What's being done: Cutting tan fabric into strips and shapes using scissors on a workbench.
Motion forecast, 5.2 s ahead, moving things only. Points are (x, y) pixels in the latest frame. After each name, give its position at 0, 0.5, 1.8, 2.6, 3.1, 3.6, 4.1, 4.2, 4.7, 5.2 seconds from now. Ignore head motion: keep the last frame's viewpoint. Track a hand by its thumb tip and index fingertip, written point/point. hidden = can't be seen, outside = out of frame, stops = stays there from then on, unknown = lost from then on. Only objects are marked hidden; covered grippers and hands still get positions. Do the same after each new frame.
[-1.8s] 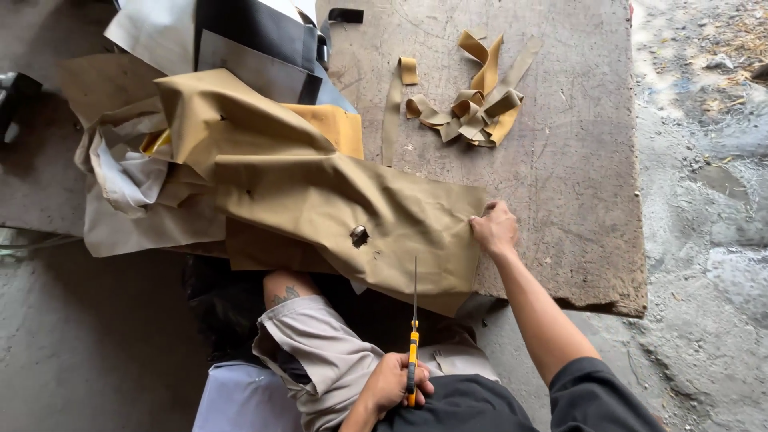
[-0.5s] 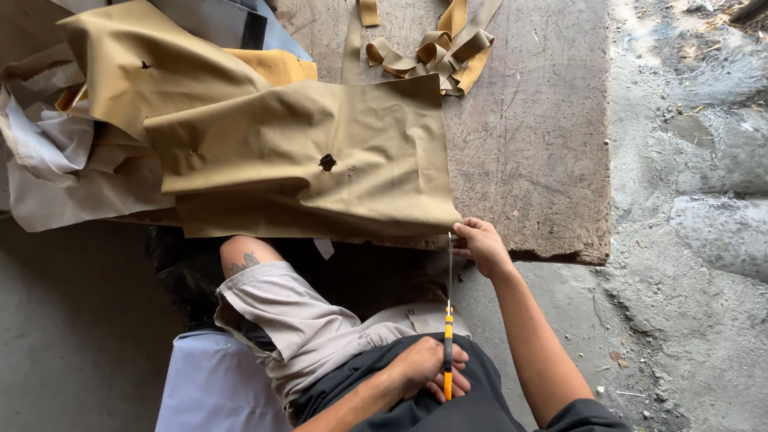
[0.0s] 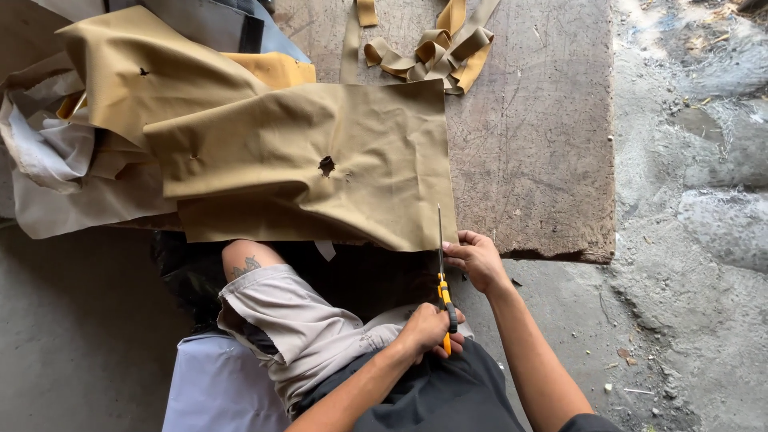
yellow-handled scissors: (443, 286) (442, 288) (435, 269) (439, 242) (449, 222) (452, 207) (452, 201) (454, 227) (404, 287) (399, 292)
tan fabric sheet with holes: (270, 144) (270, 143) (267, 149) (270, 153) (277, 155) (281, 155) (277, 152) stops
tan fabric strip: hidden hidden (447, 246) (448, 243) (455, 241) (464, 243) (475, 273) (478, 277) (507, 103) (463, 33)
left hand: (463, 317)/(464, 323) (459, 322)/(458, 330) (451, 308)/(444, 315) (449, 278)/(450, 286) (458, 257)/(460, 266) (460, 239)/(459, 246) (458, 235)/(462, 238) (459, 259)/(460, 263) (419, 330)/(419, 326) (418, 332)/(416, 328)
right hand: (443, 247)/(451, 239) (442, 257)/(446, 249) (441, 305)/(444, 301) (449, 325)/(458, 326) (458, 332)/(467, 334) (467, 338)/(476, 342) (476, 347)/(478, 345) (484, 340)/(482, 336) (517, 110)/(521, 81) (434, 179)/(456, 164)

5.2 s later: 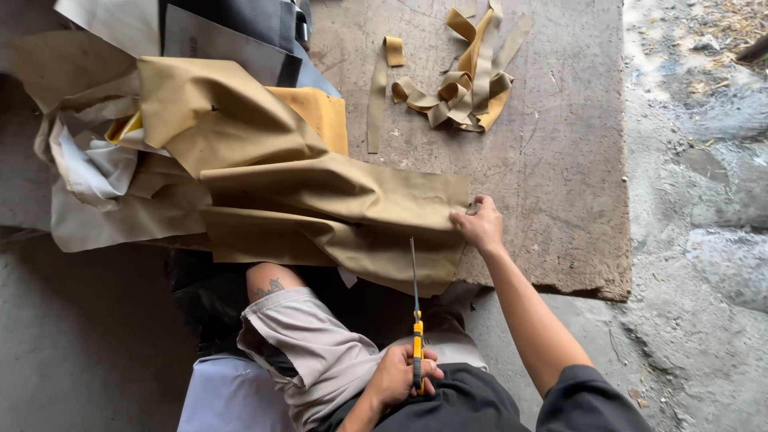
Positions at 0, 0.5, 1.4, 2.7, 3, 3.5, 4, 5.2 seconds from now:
yellow-handled scissors: (418, 322) (442, 329) (456, 332) (455, 311) (454, 305) (454, 284) (452, 262) (462, 212)
tan fabric sheet with holes: (306, 178) (300, 171) (302, 175) (307, 183) (306, 181) (313, 185) (304, 189) (312, 193)
left hand: (436, 364)/(434, 359) (453, 365)/(454, 373) (476, 367)/(475, 375) (472, 348)/(470, 357) (472, 341)/(467, 349) (467, 321)/(464, 329) (463, 293)/(464, 300) (470, 243)/(472, 246)
right hand: (454, 212)/(474, 198) (464, 220)/(478, 217) (456, 283)/(460, 289) (461, 320)/(455, 306) (461, 323)/(456, 310) (463, 334)/(459, 323) (461, 347)/(441, 319) (466, 346)/(449, 332)

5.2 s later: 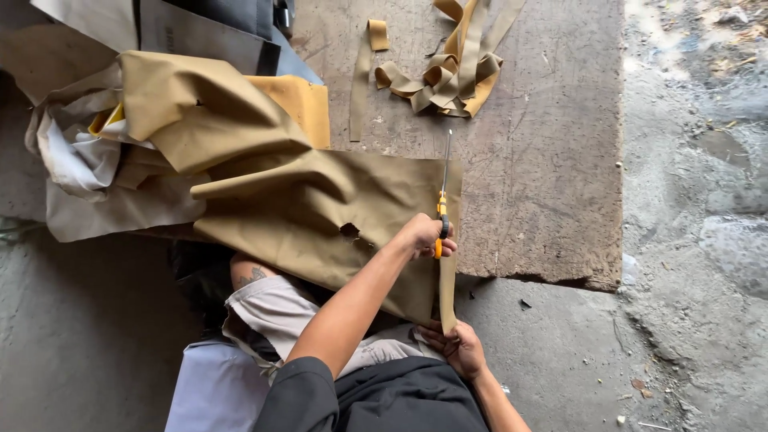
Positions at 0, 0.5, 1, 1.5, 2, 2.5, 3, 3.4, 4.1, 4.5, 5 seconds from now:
yellow-handled scissors: (443, 200) (421, 244) (386, 311) (382, 309) (390, 348) (419, 370) (429, 344) (429, 345) (434, 322) (433, 301) (430, 283)
tan fabric strip: (449, 258) (455, 241) (468, 73) (454, 95) stops
left hand: (450, 232)/(452, 236) (431, 281)/(430, 284) (396, 350)/(396, 351) (394, 350)/(395, 348) (397, 370)/(424, 385) (433, 412)/(435, 428) (446, 379)/(449, 387) (444, 385)/(445, 392) (450, 361)/(451, 366) (450, 340)/(451, 347) (447, 320)/(444, 326)
right hand: (447, 336)/(433, 322) (455, 309)/(449, 303) (438, 130)/(446, 112) (403, 177)/(417, 143) (425, 295)/(429, 297) (438, 265)/(433, 258) (434, 298)/(434, 293) (434, 302)/(432, 296) (443, 324)/(433, 309) (445, 331)/(429, 314) (447, 342)/(446, 339)

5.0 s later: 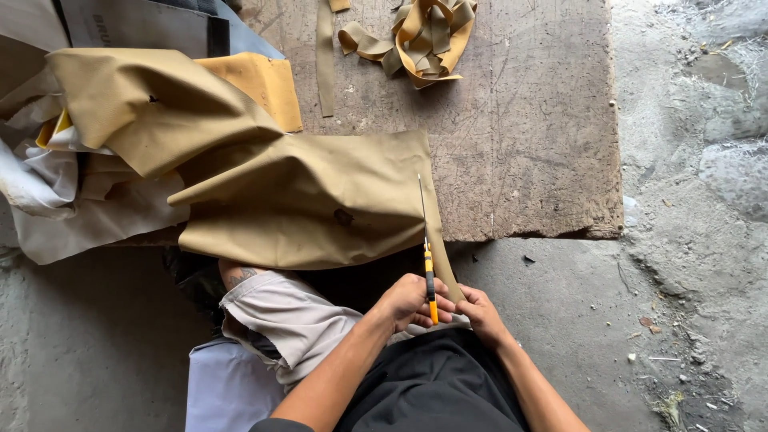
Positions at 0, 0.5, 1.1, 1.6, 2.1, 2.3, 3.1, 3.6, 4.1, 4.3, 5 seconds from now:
yellow-handled scissors: (427, 254) (425, 239) (420, 214) (419, 194) (420, 254) (389, 284) (373, 285) (431, 301) (438, 290) (445, 283) (446, 253)
tan fabric sheet with holes: (254, 166) (253, 165) (252, 165) (251, 163) (252, 164) (252, 164) (248, 151) (251, 148) (254, 154) (257, 150) (260, 151)
tan fabric strip: (436, 234) (435, 235) (438, 233) (445, 238) (475, 225) (497, 52) (474, 36) stops
left hand: (449, 289)/(446, 296) (447, 274)/(443, 279) (434, 246)/(436, 251) (433, 223)/(437, 228) (433, 290)/(433, 294) (406, 317)/(405, 322) (394, 315)/(402, 314) (445, 306)/(457, 343) (462, 314)/(467, 323) (469, 308)/(469, 317) (470, 280)/(468, 287)
right hand: (451, 311)/(451, 308) (458, 320)/(453, 315) (468, 320)/(459, 317) (475, 328)/(467, 326) (507, 243)/(500, 234) (465, 112)/(478, 80) (375, 74)/(405, 42) (427, 220)/(434, 220) (427, 220)/(432, 224) (433, 220)/(435, 219) (445, 225)/(444, 222)

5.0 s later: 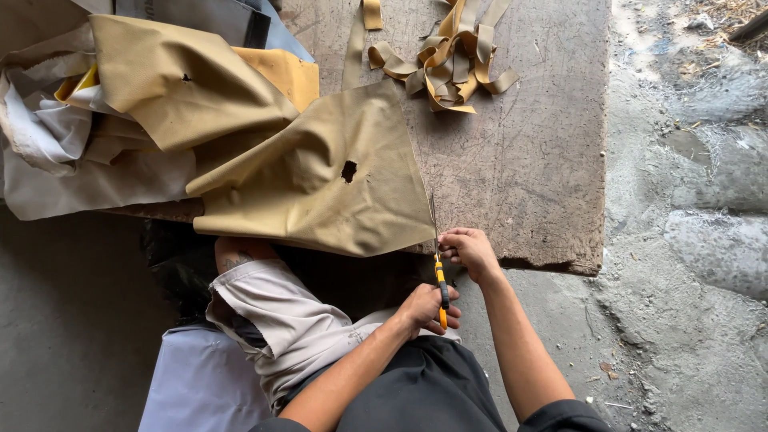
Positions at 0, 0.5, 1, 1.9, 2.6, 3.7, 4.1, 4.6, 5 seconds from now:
yellow-handled scissors: (439, 266) (444, 292) (432, 307) (426, 290) (423, 281) (416, 246) (419, 227) (418, 210) (416, 211)
left hand: (460, 294)/(455, 302) (464, 320)/(461, 333) (453, 335)/(455, 347) (444, 324)/(440, 331) (440, 315)/(436, 321) (431, 279)/(428, 283) (431, 258)/(429, 263) (428, 237)/(429, 244) (423, 242)/(428, 245)
right hand: (441, 240)/(439, 238) (448, 236)/(450, 230) (427, 238)/(432, 241) (427, 276)/(428, 269) (431, 300)/(434, 298) (437, 333)/(443, 332) (444, 337)/(451, 336) (447, 340)/(459, 342) (452, 341)/(459, 343)

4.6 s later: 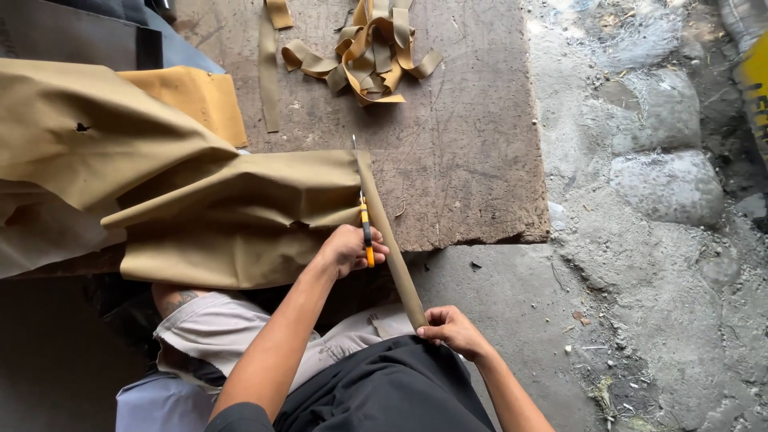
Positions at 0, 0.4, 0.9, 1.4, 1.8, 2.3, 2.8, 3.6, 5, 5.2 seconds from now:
yellow-handled scissors: (364, 210) (362, 212) (373, 233) (352, 300) (346, 308) (384, 334) (386, 332) (379, 316) (369, 280) (370, 279)
tan fabric sheet with holes: (198, 176) (192, 179) (193, 180) (193, 180) (196, 183) (198, 177) (207, 174) (206, 180) (209, 188) (208, 188)
tan fabric strip: (386, 240) (392, 244) (402, 261) (377, 69) (362, 74) stops
left hand: (378, 236)/(381, 242) (375, 241)/(380, 244) (380, 265)/(382, 271) (371, 320)/(372, 334) (368, 328)/(376, 351) (398, 358)/(410, 377) (409, 355)/(412, 371) (403, 347)/(404, 354) (394, 311)/(390, 317) (393, 311)/(390, 316)
right hand: (416, 333)/(428, 333) (421, 333)/(429, 334) (421, 327)/(421, 327) (350, 130)/(366, 89) (339, 178)/(342, 179) (380, 235)/(390, 251) (379, 263)/(381, 261) (380, 267)/(379, 269) (393, 301)/(390, 298) (390, 303)/(392, 310)

